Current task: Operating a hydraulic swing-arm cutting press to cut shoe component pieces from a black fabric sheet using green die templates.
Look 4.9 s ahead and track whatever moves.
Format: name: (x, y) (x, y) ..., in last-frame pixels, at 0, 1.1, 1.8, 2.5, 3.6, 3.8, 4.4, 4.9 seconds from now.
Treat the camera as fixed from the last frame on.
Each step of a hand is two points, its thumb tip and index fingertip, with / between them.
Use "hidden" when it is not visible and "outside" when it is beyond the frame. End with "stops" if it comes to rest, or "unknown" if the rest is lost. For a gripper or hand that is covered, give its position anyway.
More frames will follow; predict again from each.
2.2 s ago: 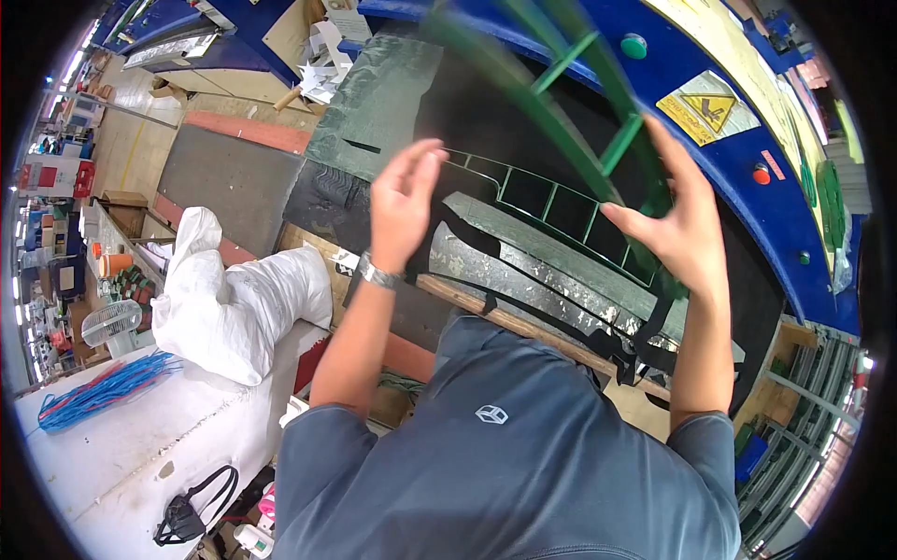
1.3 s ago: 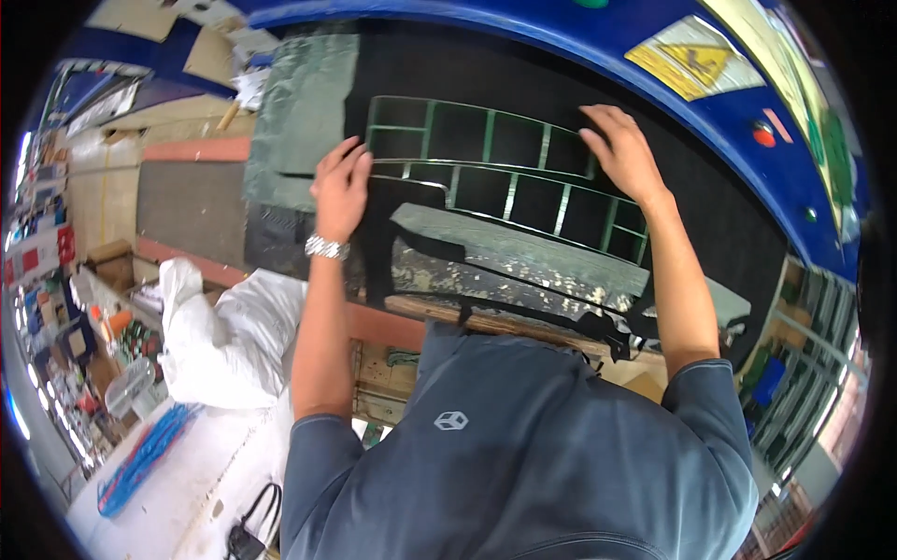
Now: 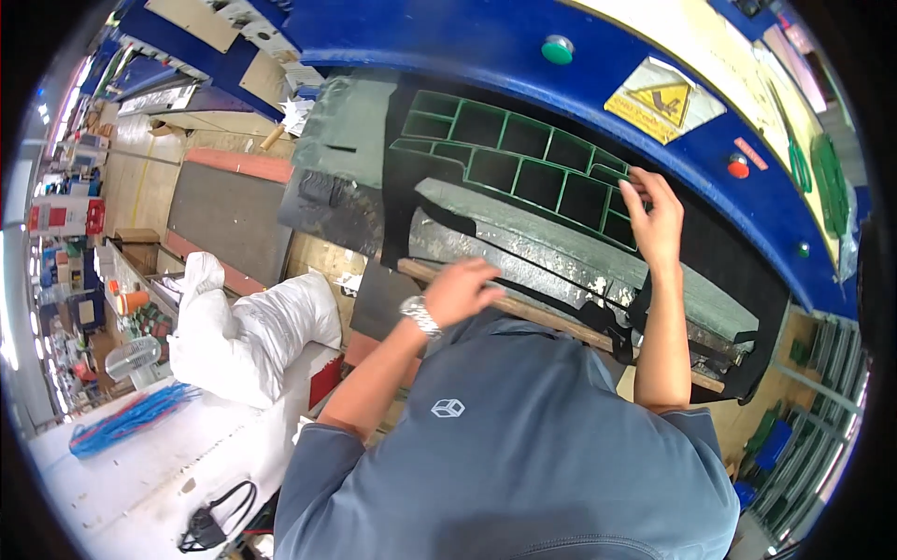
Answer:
green ladder-shaped cutting die: (516, 134) hidden hidden (522, 170) (522, 170) (522, 170) (524, 173) (524, 158)
green ladder-shaped cutting die: (516, 176) (516, 176) (516, 176) (526, 233) (575, 315) stops
sliding cutting table with wooden handle: (526, 269) (589, 172) (584, 210) (581, 317) stops
long black cut fabric piece: hidden hidden hidden hidden (637, 251) (685, 260) (553, 263) (553, 263)
left hand: (499, 296)/(496, 279) (556, 174)/(556, 163) (539, 238)/(533, 220) (392, 190)/(390, 187) (616, 266)/(618, 236) (551, 300)/(550, 285) (391, 164)/(387, 156) (430, 148)/(407, 150)
right hand: (626, 184)/(632, 170) (640, 221)/(652, 205) (621, 270)/(631, 260) (563, 283)/(581, 284) (653, 217)/(661, 208) (793, 209)/(788, 220) (571, 217)/(585, 174) (568, 192)/(578, 139)

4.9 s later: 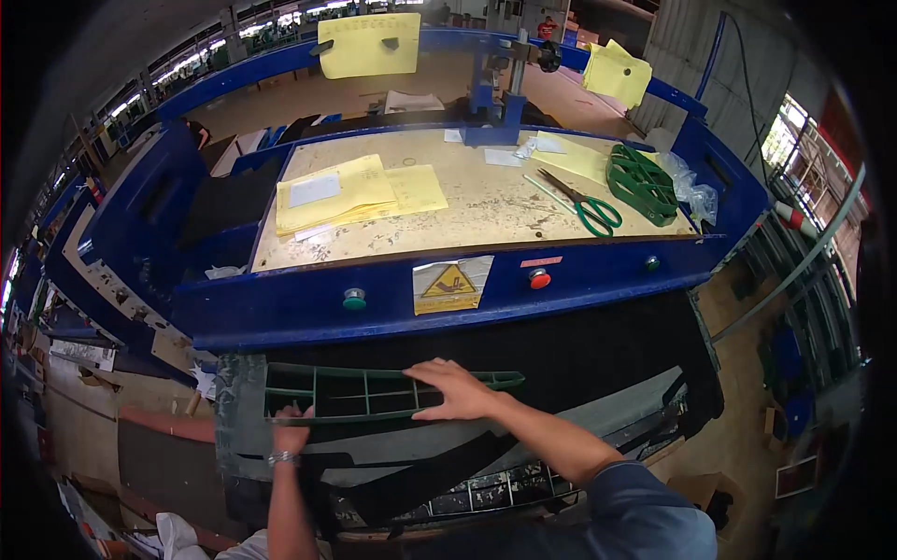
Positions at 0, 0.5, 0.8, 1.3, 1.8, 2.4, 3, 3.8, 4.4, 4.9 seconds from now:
green ladder-shaped cutting die: (385, 392) (421, 386) (397, 389) (404, 391) stops
long black cut fabric piece: (428, 476) (428, 476) (428, 476) (440, 481) (450, 484) (444, 475) (443, 485) (516, 431) (533, 437) outside
long black cut fabric piece: (350, 427) (339, 458) (281, 534) (365, 515) (447, 474) (441, 472) (436, 493) (512, 439) (534, 455) outside
left hand: (313, 411)/(297, 417) (268, 481)/(263, 473) (272, 520)/(268, 506) (268, 497)/(269, 491) (359, 497)/(362, 495) (366, 496)/(363, 497) (402, 494)/(394, 449) (521, 473)/(549, 428) (529, 475)/(531, 451) outside
right hand: (418, 416)/(407, 369) (443, 408)/(432, 367) (401, 421)/(388, 377) (470, 496)/(473, 491) (550, 420)/(552, 421) (537, 414)/(549, 404) (521, 433)/(529, 420) (578, 300)/(566, 272) (591, 320)/(585, 313) unknown

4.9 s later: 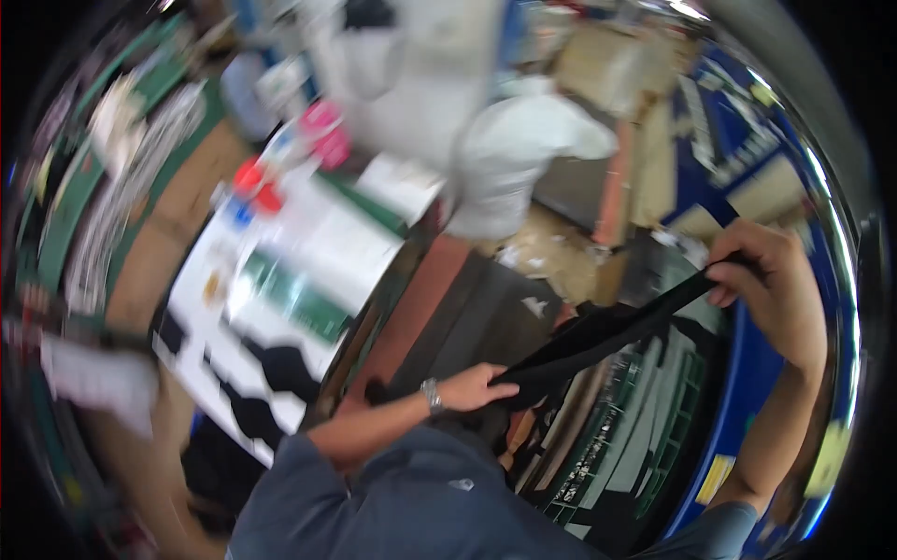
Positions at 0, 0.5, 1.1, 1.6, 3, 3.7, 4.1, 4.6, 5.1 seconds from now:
green ladder-shaped cutting die: (673, 427) (673, 427) (673, 427) (673, 427) (673, 427) (673, 427) (673, 427) (651, 485) (585, 551)
long black cut fabric piece: (603, 347) (275, 326) (249, 362) (251, 363) (251, 363) hidden hidden hidden hidden
long black cut fabric piece: (603, 336) (265, 325) (241, 363) (234, 401) (237, 407) hidden hidden hidden hidden
left hand: (521, 391)/(518, 386) (331, 390)/(339, 386) (307, 400)/(316, 398) (291, 442)/(296, 440) (301, 460)/(312, 460) (352, 319)/(341, 341) (544, 392)/(533, 397) (636, 389)/(630, 389) (592, 492)/(613, 483)
right hand: (719, 269)/(723, 273) (247, 233)/(246, 231) (208, 312)/(207, 313) (208, 353)/(206, 352) (232, 376)/(228, 368) (580, 472)/(586, 471) (656, 454)/(677, 462) (626, 493)/(658, 497) outside

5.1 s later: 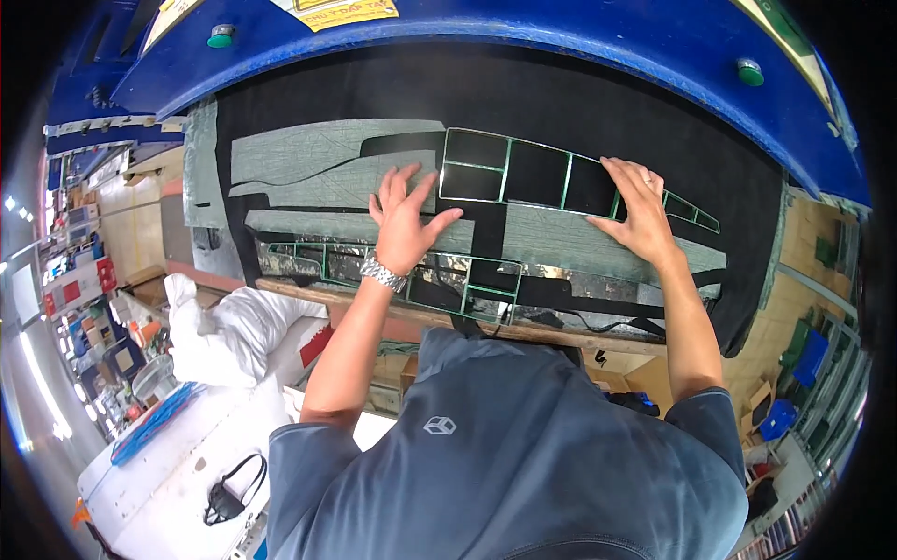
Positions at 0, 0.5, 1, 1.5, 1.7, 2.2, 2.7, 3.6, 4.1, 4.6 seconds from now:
left hand: (455, 216)/(435, 178) (444, 205)/(435, 188) (433, 200)/(430, 190) (432, 201)/(427, 190) (438, 208)/(431, 191) unknown
right hand: (597, 219)/(604, 159) (595, 219)/(600, 159) (688, 214)/(703, 201) (690, 216)/(707, 208) (694, 217)/(707, 212) (694, 216)/(708, 210) (697, 217)/(709, 212) (694, 217)/(707, 212) (702, 237)/(717, 226) (662, 278)/(671, 269)

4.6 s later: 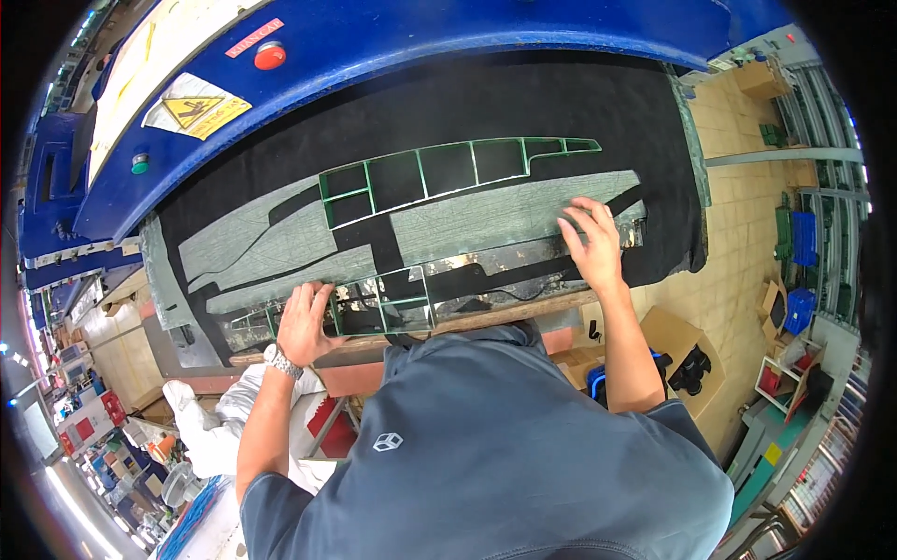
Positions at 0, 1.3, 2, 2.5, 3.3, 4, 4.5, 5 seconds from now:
green ladder-shaped cutting die: (343, 308) (504, 113) (510, 121) (511, 123) (509, 79) hidden hidden hidden
sliding cutting table with wooden handle: (413, 291) (413, 291) (413, 291) (413, 291) (406, 254) (363, 148) (350, 148) (356, 161)
left hand: (339, 338)/(331, 285) (348, 149)/(334, 133) (359, 156)/(352, 155) (358, 152)/(352, 151) (418, 288)/(399, 275) (399, 199)/(385, 182) (395, 189)/(380, 172) (404, 208)/(388, 193)
right hand: (565, 221)/(569, 208) (590, 137)/(578, 83) (624, 111)/(631, 99) (626, 130)/(626, 122) (603, 123)/(612, 99) (547, 101)/(562, 112) (544, 167)/(552, 139) (542, 186)/(558, 157)

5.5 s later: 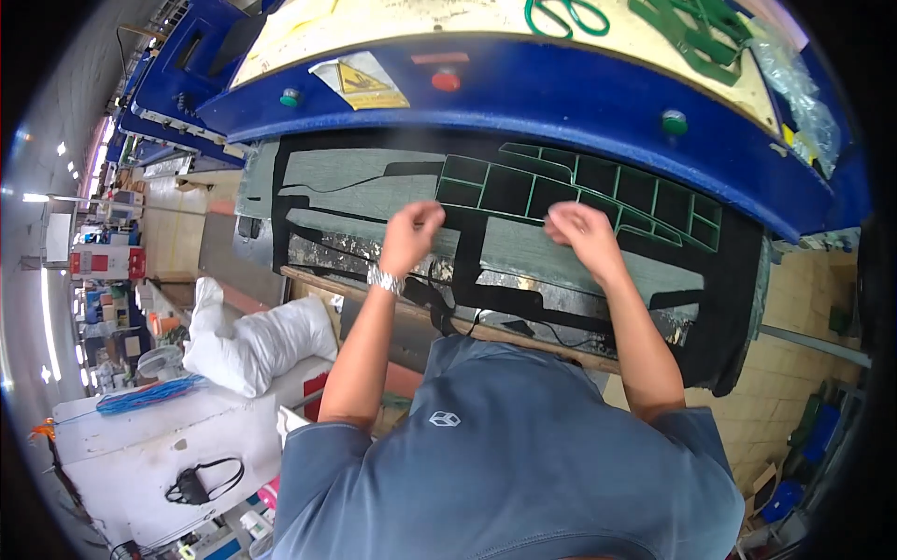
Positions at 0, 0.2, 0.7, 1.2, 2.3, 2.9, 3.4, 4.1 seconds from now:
green ladder-shaped cutting die: (554, 200) (538, 220) (541, 218) (590, 319) (586, 310) stops
green ladder-shaped cutting die: (617, 182) (617, 182) (617, 182) (617, 182) (602, 180) (614, 183) (600, 192) (599, 195)
long black cut fabric piece: hidden hidden (517, 226) (525, 230) (415, 221) stops
long black cut fabric piece: hidden hidden hidden hidden (615, 228) (573, 203) (337, 226) (353, 220)
left hand: (443, 216)/(436, 209) (423, 190)/(423, 192) (464, 197)/(450, 204) (453, 212)/(443, 205) (564, 196)/(545, 195) (523, 188)/(513, 180) (318, 213)/(314, 200) (382, 268)/(391, 242)
right hand: (550, 217)/(548, 219) (512, 206)/(525, 206) (501, 223)/(560, 217) (534, 319)/(591, 302) (628, 218)/(620, 173) (645, 235)/(646, 182) (619, 216)/(613, 172) (320, 164)/(321, 152)

